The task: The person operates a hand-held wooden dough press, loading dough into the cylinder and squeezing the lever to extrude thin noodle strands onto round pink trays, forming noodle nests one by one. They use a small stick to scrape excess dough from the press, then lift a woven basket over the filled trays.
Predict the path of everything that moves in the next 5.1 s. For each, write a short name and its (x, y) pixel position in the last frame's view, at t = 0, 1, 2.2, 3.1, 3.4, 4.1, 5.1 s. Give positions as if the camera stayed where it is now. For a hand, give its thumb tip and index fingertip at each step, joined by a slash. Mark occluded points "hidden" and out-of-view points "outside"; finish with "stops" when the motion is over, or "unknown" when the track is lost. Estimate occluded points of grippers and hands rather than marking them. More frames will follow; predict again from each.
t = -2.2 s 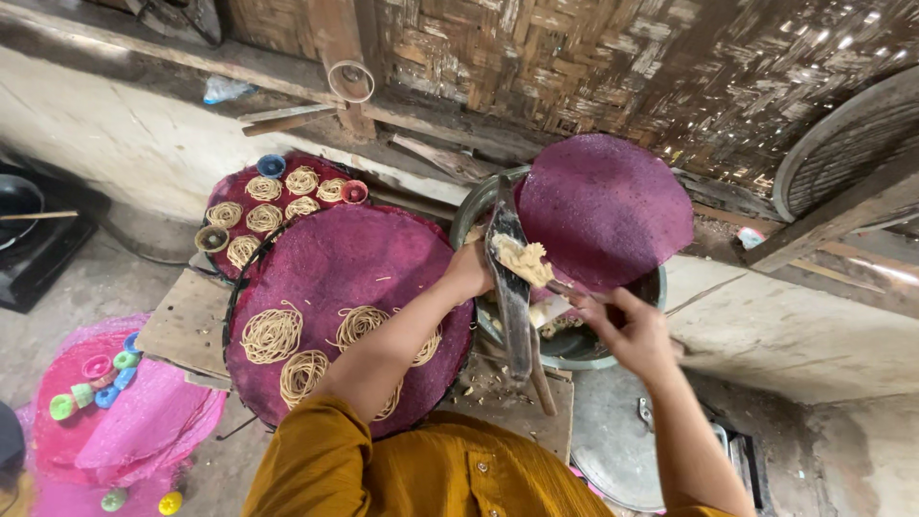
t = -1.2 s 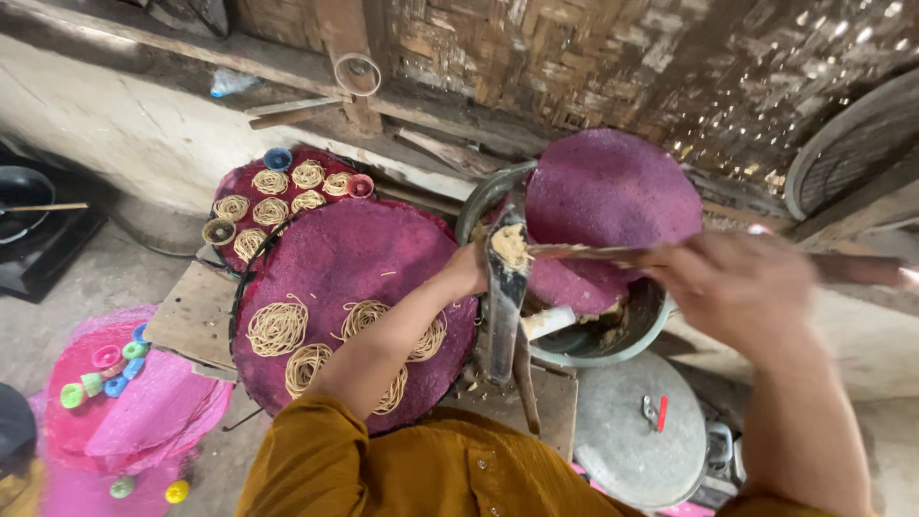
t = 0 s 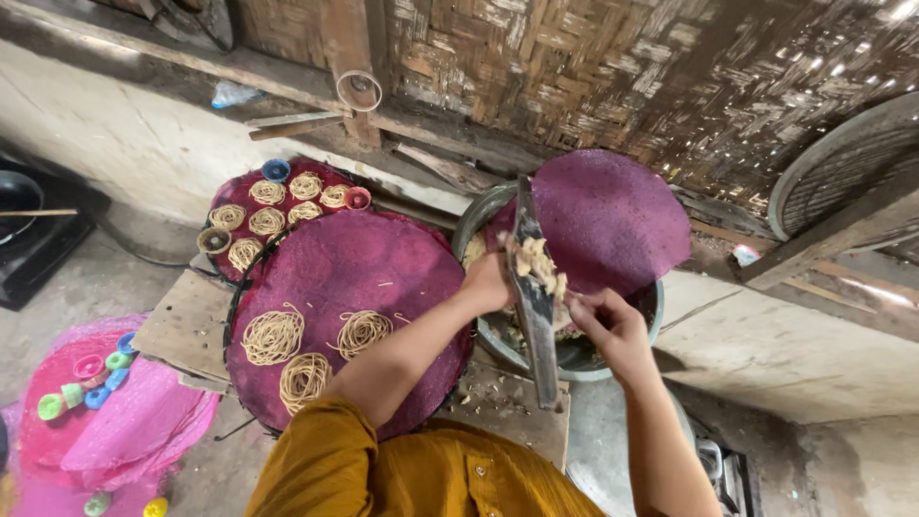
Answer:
dark wooden press handle with metal cylinder: (531, 273) (489, 257) (389, 307) (291, 312) (344, 279) (356, 272) (336, 280)
wooden press handle with white plunger: (554, 316) (526, 314) (488, 299) (352, 269) (386, 231) (390, 248) (380, 274)
long brown wooden stick: (592, 306) (601, 327) (614, 332) stops
left hand: (527, 280)/(520, 268) (494, 266)/(488, 239) (405, 324)/(392, 265) (141, 247)/(134, 125) (245, 179)/(246, 108) (194, 173)/(232, 178) (183, 182)/(225, 197)
right hand: (578, 310)/(579, 308) (599, 339)/(602, 325) (460, 353)/(504, 240) (465, 323)/(409, 322) (474, 276)/(421, 271) (460, 293)/(461, 292) (448, 327)/(442, 307)

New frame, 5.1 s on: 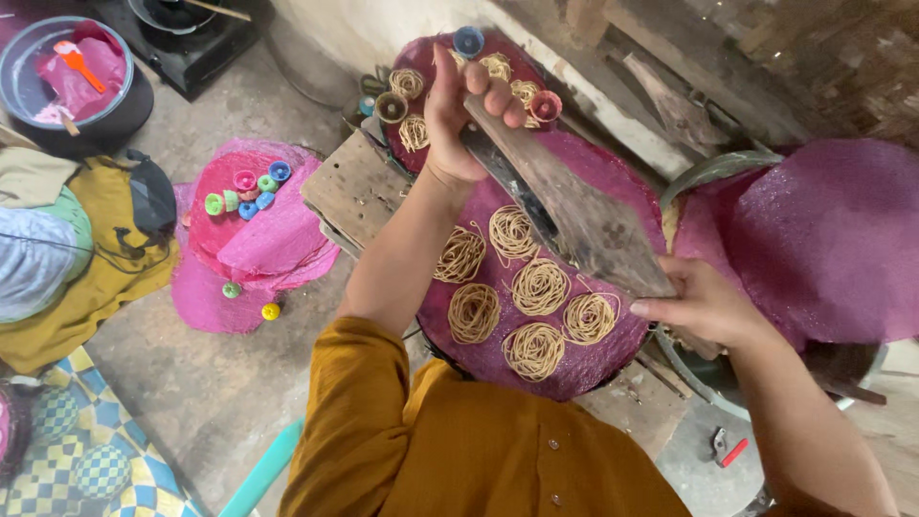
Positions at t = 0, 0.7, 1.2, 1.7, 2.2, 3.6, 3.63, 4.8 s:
dark wooden press handle with metal cylinder: (543, 218) (507, 189) (435, 272) (372, 345) (383, 351) (417, 357) stops
wooden press handle with white plunger: (596, 230) (553, 192) (403, 227) (312, 311) (316, 310) (352, 315) (351, 313) (358, 320)
pale yellow noodle nest: (459, 254) (459, 254) (459, 254) (441, 251) (490, 228) hidden hidden hidden
left hand: (431, 51)/(473, 87) (359, 1)/outside (425, 218)/(413, 182) (329, 277)/(361, 245) (334, 277)/(377, 245) (341, 282)/(384, 251) (340, 285)/(383, 253) (388, 302)/(415, 265)
right hand: (636, 310)/(627, 278) (589, 264)/(573, 221) (481, 248)/(475, 208) (427, 274)/(442, 242) (486, 223)/(480, 199) (529, 199)/(514, 194) (535, 203)/(522, 195) (644, 314)/(632, 304)

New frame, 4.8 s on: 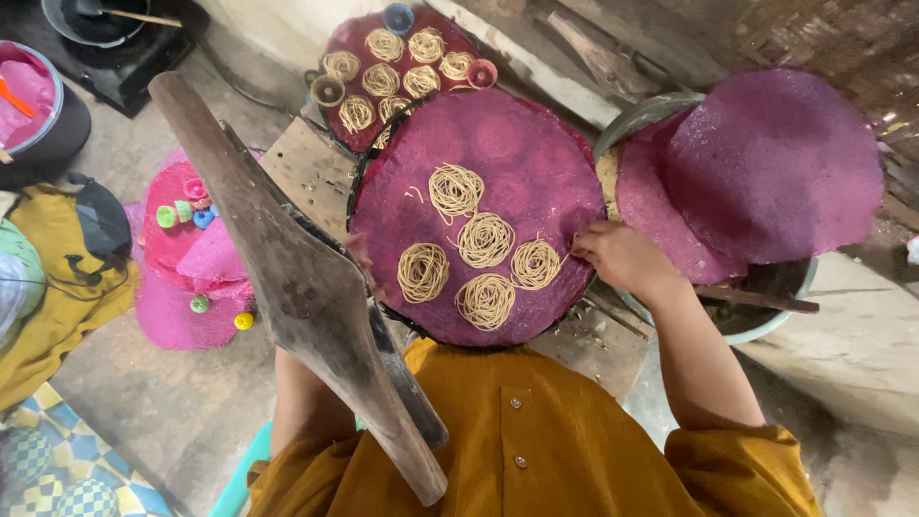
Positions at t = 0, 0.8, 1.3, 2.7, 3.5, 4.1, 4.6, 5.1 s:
dark wooden press handle with metal cylinder: (376, 319) (403, 333) (400, 334) (469, 171) (431, 187) (400, 162) (419, 203) (413, 158)
wooden press handle with white plunger: (304, 290) (334, 286) (328, 283) (526, 172) (457, 161) (455, 151) (460, 191) (456, 148)
left hand: (331, 267)/(358, 233) (339, 259)/(358, 218) (342, 270)/(355, 226) (479, 211)/(469, 147) (193, 32)/outside (163, 17)/outside (208, 59)/(267, 8) outside
right hand: (589, 256)/(578, 248) (426, 182)/(419, 177) (456, 217)/(448, 220) (568, 238)/(512, 248) (519, 168)/(515, 205) (523, 178)/(534, 198) (524, 220)/(522, 220) (528, 186)/(512, 181)

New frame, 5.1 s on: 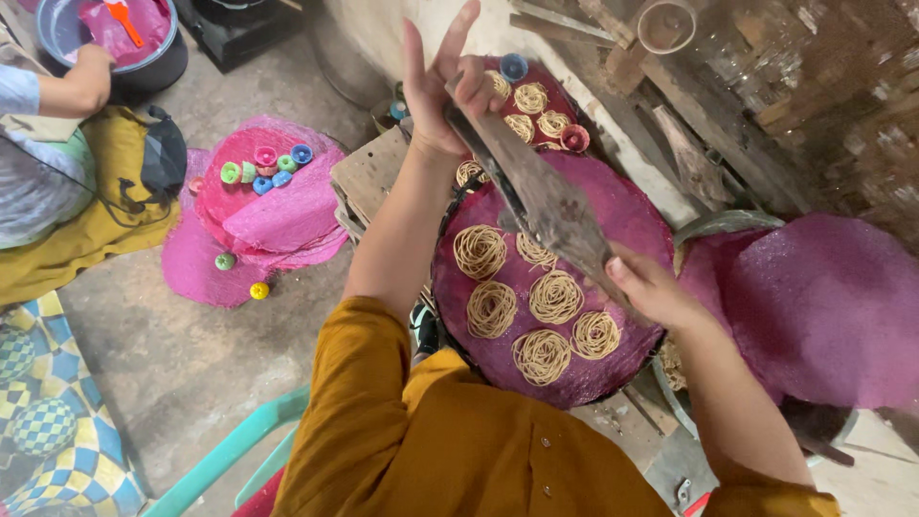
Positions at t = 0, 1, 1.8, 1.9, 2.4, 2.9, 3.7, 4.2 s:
dark wooden press handle with metal cylinder: (517, 208) (533, 159) (523, 170) (527, 182) hidden hidden (764, 381) (770, 390)
wooden press handle with white plunger: (560, 213) (571, 144) (559, 155) (564, 170) (577, 183) (573, 169) (794, 387) (815, 382)
left hand: (401, 17)/outside outside outside outside outside outside (693, 117)/(720, 151) (760, 366)/(758, 356)
right hand: (609, 265)/(588, 252) (622, 191)/(615, 198) (606, 205)/(609, 211) (610, 219)/(616, 236) (615, 227)/(626, 229) (603, 219)/(615, 205) (739, 435)/(740, 442) (820, 420)/(781, 396)

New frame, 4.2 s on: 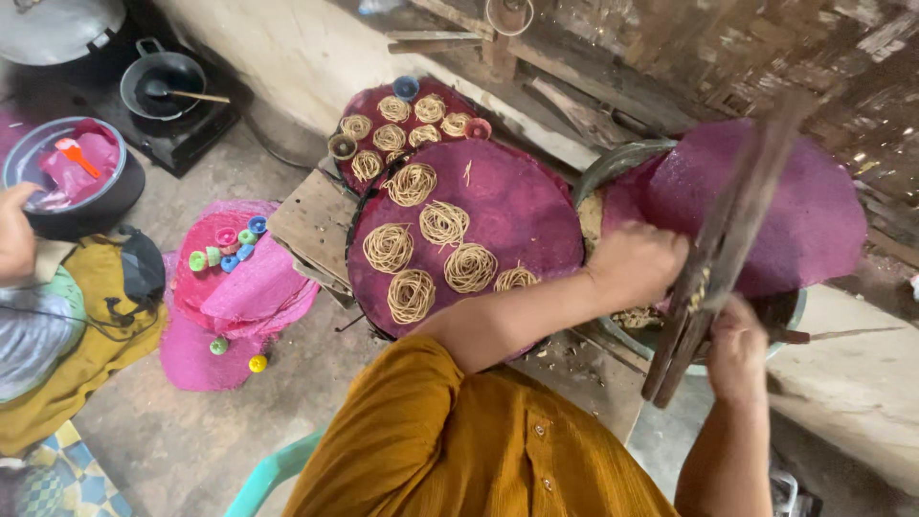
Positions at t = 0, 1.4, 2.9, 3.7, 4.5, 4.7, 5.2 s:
dark wooden press handle with metal cylinder: (689, 287) (574, 206) (530, 201) (508, 221) (630, 289) (625, 288) (605, 253)
wooden press handle with white plunger: (722, 266) (699, 261) (627, 236) (591, 286) (640, 325) (629, 331) (616, 310)
long brown wooden stick: (778, 336) (778, 336) (699, 353) (654, 325) (849, 302) (831, 262) (903, 274)
left hand: (672, 269)/(667, 260) (612, 229)/(632, 206) (556, 181)/(573, 188) (535, 203)/(555, 219) (627, 285)/(626, 273) (628, 285)/(625, 274) (616, 270)/(616, 225)
right hand: (735, 297)/(706, 291) (708, 311)/(728, 292) (644, 308)/(642, 299) (645, 327)/(635, 322) (801, 303)/(778, 289) (757, 286)/(749, 266) (846, 282)/(849, 265)

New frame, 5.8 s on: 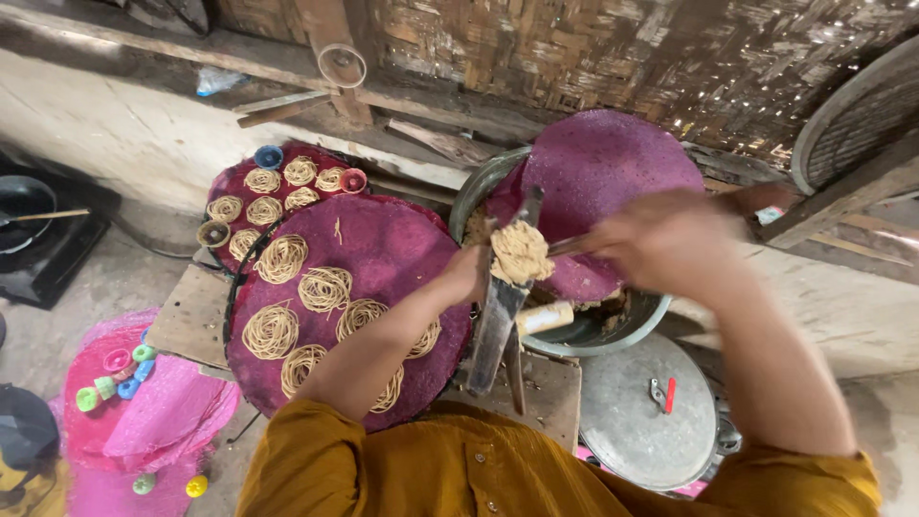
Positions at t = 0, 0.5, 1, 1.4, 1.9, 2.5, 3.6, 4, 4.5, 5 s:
dark wooden press handle with metal cylinder: (510, 273) (526, 276) (506, 263) (514, 269) (518, 268) (513, 266) (518, 269) (497, 251) (515, 262) (502, 240)
wooden press handle with white plunger: (523, 322) (541, 317) (524, 308) (526, 322) (533, 314) (523, 311) (537, 306) (516, 301) (532, 307) (522, 291)
long brown wooden stick: (661, 223) (639, 233) (690, 221) (646, 234) (663, 229) (687, 225) (664, 234) (699, 231) (675, 230) (706, 226)
left hand: (511, 268)/(504, 258) (516, 280)/(517, 265) (514, 265)/(510, 249) (517, 270)/(513, 249) (517, 270)/(515, 254) (513, 268)/(507, 256) (509, 269)/(504, 262) (498, 253)/(495, 242) (504, 264)/(502, 255) (510, 245)/(505, 239)
right hand: (594, 244)/(597, 241) (589, 247)/(595, 254) (647, 234)/(656, 229) (580, 247)/(578, 251) (610, 248)/(617, 248) (639, 232)/(657, 227) (609, 246)/(620, 250) (635, 236)/(645, 230) (602, 236)/(622, 243) (658, 219)/(680, 206)

